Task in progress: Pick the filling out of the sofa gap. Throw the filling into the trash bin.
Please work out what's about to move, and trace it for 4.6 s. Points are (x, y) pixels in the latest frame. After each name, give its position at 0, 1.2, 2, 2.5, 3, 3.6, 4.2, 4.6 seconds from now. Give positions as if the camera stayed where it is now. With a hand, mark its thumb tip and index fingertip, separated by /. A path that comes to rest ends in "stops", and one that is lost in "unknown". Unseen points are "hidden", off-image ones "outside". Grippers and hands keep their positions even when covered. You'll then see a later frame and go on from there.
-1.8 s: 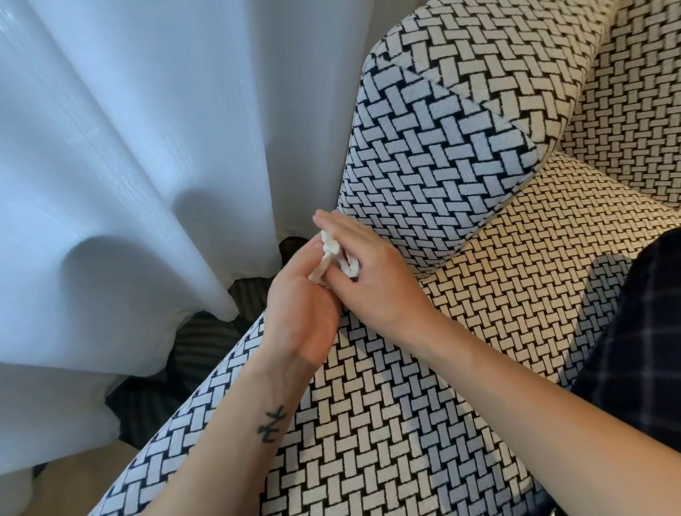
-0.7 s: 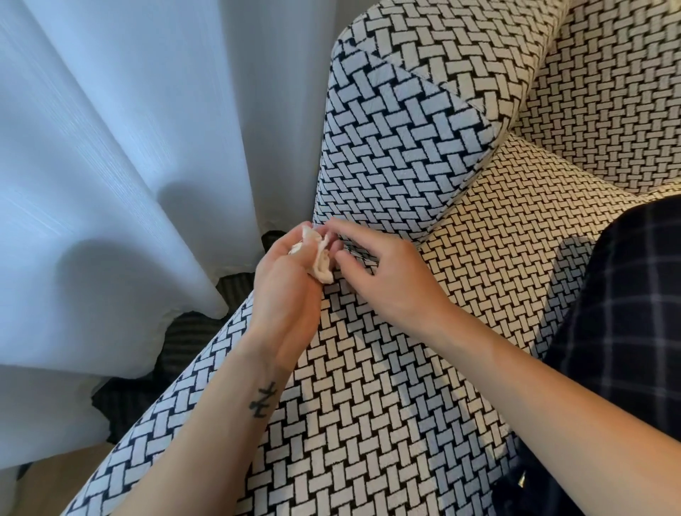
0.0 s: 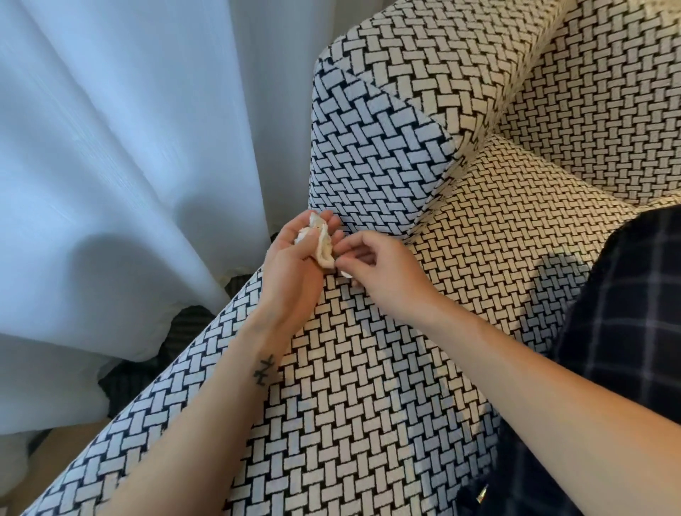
crumpled white tissue wad: (318, 240) outside outside outside outside outside outside outside
left hand: (319, 234)/(322, 217) outside outside outside outside outside outside outside
right hand: (337, 261)/(334, 253) outside outside outside outside outside outside outside

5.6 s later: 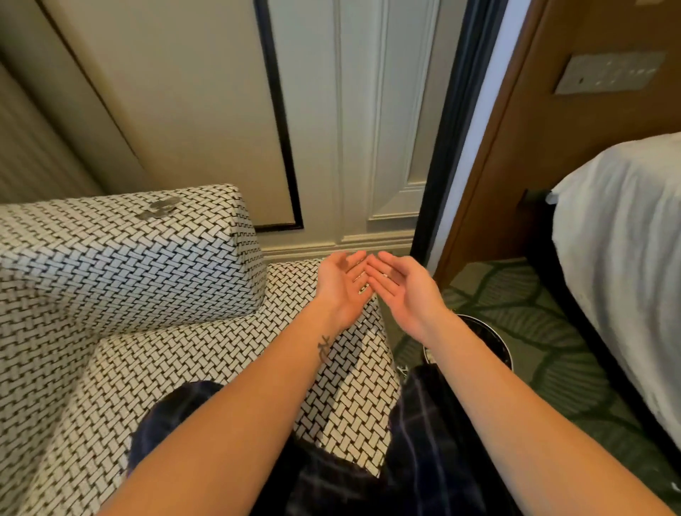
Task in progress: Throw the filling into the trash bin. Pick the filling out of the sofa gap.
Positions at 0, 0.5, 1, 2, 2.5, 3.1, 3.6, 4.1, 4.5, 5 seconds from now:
left hand: (349, 255)/(370, 255) (185, 232)/(216, 227) (86, 199)/(119, 191) (136, 213)/(148, 198) (148, 208)/(154, 200) (143, 199)/(148, 200) (157, 195)/(166, 191) (164, 206)/(168, 193) (161, 206)/(167, 198) (162, 209)/(163, 194)
right hand: (391, 260)/(377, 255) (230, 221)/(220, 220) (153, 181)/(147, 180) (152, 210)/(146, 194) (155, 213)/(160, 195) (160, 209)/(160, 190) (168, 207)/(166, 187) (169, 207)/(161, 200) (169, 204)/(169, 199) (172, 205)/(180, 204)

